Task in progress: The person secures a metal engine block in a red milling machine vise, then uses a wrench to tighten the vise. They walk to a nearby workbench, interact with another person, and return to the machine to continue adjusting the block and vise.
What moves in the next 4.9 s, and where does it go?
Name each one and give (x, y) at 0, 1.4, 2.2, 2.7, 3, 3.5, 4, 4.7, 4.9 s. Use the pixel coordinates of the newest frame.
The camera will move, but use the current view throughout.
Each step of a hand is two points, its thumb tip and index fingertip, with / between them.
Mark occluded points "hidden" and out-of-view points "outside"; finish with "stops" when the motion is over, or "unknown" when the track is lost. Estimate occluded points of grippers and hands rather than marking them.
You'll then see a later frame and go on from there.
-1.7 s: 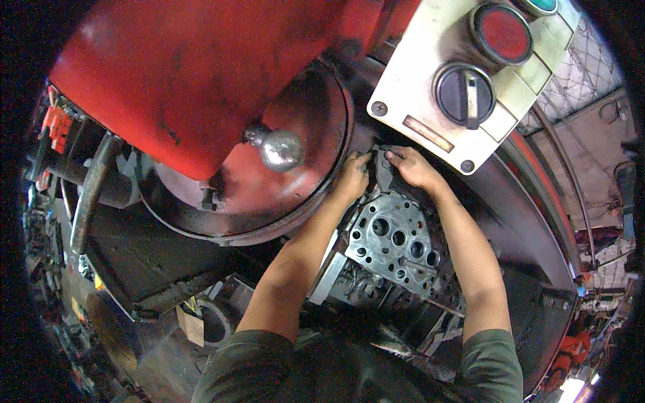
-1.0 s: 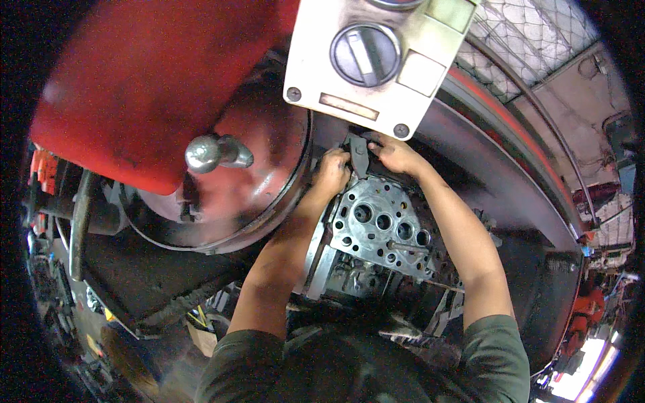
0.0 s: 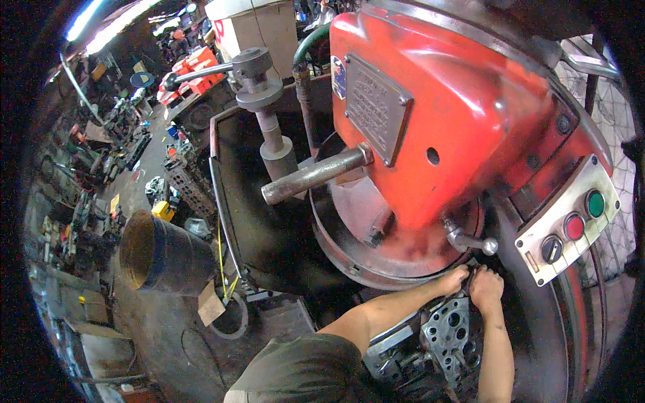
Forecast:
flat metal clamp plate: (470, 279) (488, 286) (488, 286) (488, 286) (488, 286) (488, 286) (488, 286) hidden hidden
flat metal clamp plate: hidden (481, 369) (481, 369) (481, 369) (481, 369) (482, 369) (389, 380) hidden hidden
left hand: (462, 282)/(466, 279) (454, 324)/(462, 310) (460, 349)/(469, 341) (458, 349)/(468, 340) (457, 350)/(467, 342) (461, 352)/(470, 342) (458, 344)/(464, 329) (471, 323)/(480, 306) outside
right hand: (476, 274)/(483, 275) (493, 378)/(494, 384) (465, 364)/(480, 368) (483, 383)/(495, 380) (485, 384)/(489, 381) (467, 366)/(470, 372) (382, 375)/(381, 381) (364, 395)/(370, 396) outside

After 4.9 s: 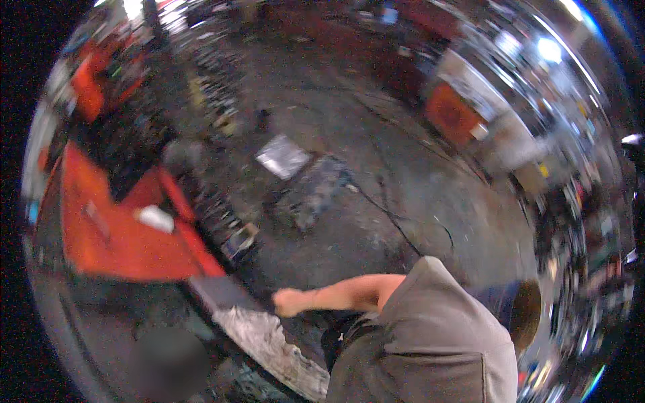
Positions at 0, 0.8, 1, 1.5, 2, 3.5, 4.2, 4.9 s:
flat metal clamp plate: hidden (448, 227) (452, 199) (439, 149) (403, 61) (280, 3) outside outside
left hand: outside (317, 220)/(312, 221) (316, 229)/(312, 233) (362, 87)/(355, 87) (333, 104)/(331, 109) (235, 24)/(235, 27) (213, 24)/(213, 26) (195, 6)/(195, 8)
right hand: (277, 315)/(283, 310) (446, 225)/(446, 224) (450, 199)/(451, 201) (437, 148)/(437, 150) (402, 62)/(402, 63) (280, 5)/(280, 6) outside (234, 0)/(234, 2)

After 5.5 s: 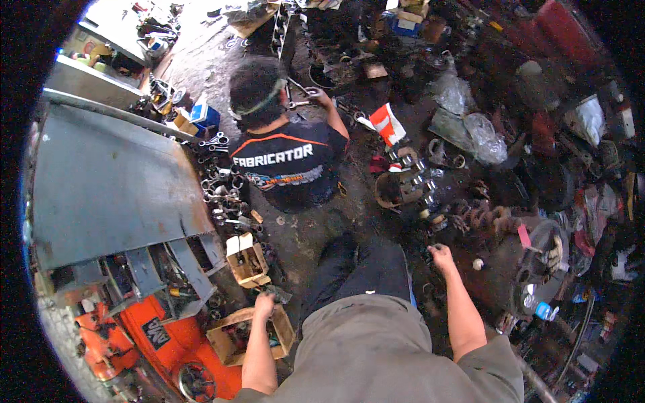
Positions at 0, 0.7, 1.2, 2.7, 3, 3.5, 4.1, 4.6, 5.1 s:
flat metal clamp plate: (432, 254) (395, 177) (385, 145) (371, 147) (365, 138) (310, 110) (321, 129) (353, 158) (375, 176)
long dark steel bolt: (268, 293) (258, 287) (263, 270) (264, 285) (270, 282) (280, 311) (298, 310) (300, 303) (305, 300)
left hand: (275, 297)/(274, 296) (260, 283)/(257, 284) (265, 269)/(264, 272) (265, 286)/(265, 290) (271, 284)/(269, 288) (280, 308)/(280, 312) (298, 309)/(298, 317) (299, 302)/(300, 309) (307, 303)/(308, 301)
right hand: (428, 246)/(431, 249) (391, 172)/(395, 177) (379, 141)/(383, 148) (369, 145)/(370, 148) (361, 137)/(362, 137) (308, 113)/(312, 111) (316, 125)/(328, 128) (350, 157)/(356, 159) (371, 175)/(377, 175)

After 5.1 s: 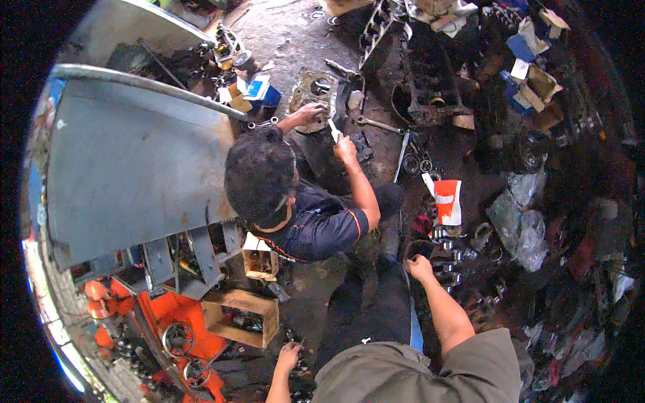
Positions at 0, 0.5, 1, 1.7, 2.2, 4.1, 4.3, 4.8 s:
flat metal clamp plate: (411, 261) (399, 263) (326, 291) (298, 289) (257, 378) outside outside outside
long dark steel bolt: (299, 346) (298, 349) (303, 382) (351, 393) (271, 387) outside outside outside
left hand: (300, 350)/(301, 346) (299, 349)/(297, 347) (302, 384)/(306, 382) (351, 394)/(352, 392) (269, 391)/(274, 386) outside outside outside
right hand: (408, 260)/(414, 259) (394, 267)/(403, 262) (324, 298)/(327, 291) (300, 296)/(298, 286) (259, 382)/(255, 378) outside outside outside

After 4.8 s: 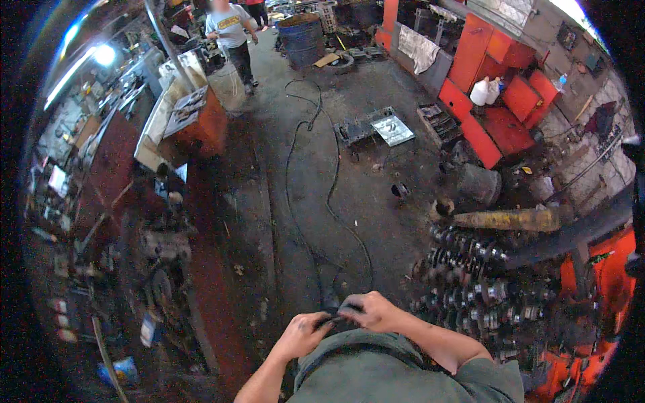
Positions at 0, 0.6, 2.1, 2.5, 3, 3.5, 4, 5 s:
flat metal clamp plate: (350, 309) (318, 94) (380, 18) (403, 7) (424, 9) (429, 7) (429, 8) (433, 11)
long dark steel bolt: (331, 318) (305, 101) (375, 17) (398, 8) (419, 8) (425, 7) (425, 7) (437, 7)
left hand: (332, 325)/(329, 317) (305, 104)/(306, 112) (373, 15)/(373, 18) (398, 8)/(397, 11) (419, 7)/(419, 9) (423, 7)/(425, 8) (423, 7)/(425, 8) (437, 7)/(439, 7)
right hand: (342, 315)/(343, 309) (317, 98)/(313, 94) (378, 16)/(379, 18) (400, 6)/(402, 8) (422, 7)/(424, 10) (428, 6)/(429, 8) (428, 7)/(429, 9) (432, 10)/(434, 13)

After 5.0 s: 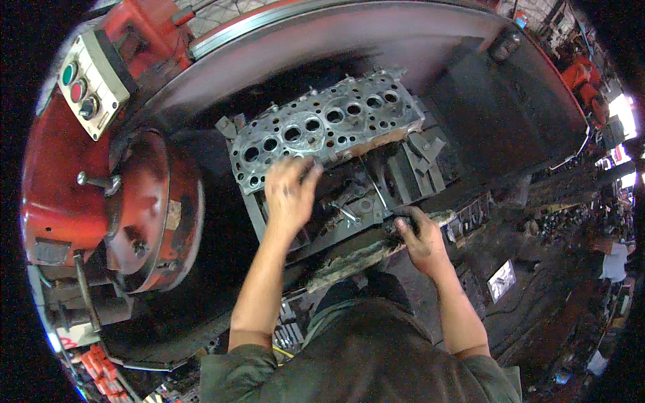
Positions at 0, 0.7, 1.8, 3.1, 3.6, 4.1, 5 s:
flat metal clamp plate: (405, 224) (429, 295) (473, 281) (445, 351) (466, 333) (471, 339) (479, 347)
long dark steel bolt: (307, 169) (314, 140) (316, 278) (429, 237) (405, 257) (407, 290) (407, 343)
left hand: (321, 174)/(314, 163) (314, 145)/(299, 128) (326, 280)/(310, 273) (431, 245)/(427, 241) (408, 266)/(401, 257) (414, 270)/(407, 267) (413, 343)/(407, 343)
right hand: (397, 224)/(403, 216) (423, 295)/(428, 297) (470, 279)/(470, 280) (445, 345)/(441, 350) (466, 329)/(465, 332) (498, 284)/(502, 287) (486, 336)/(479, 337)

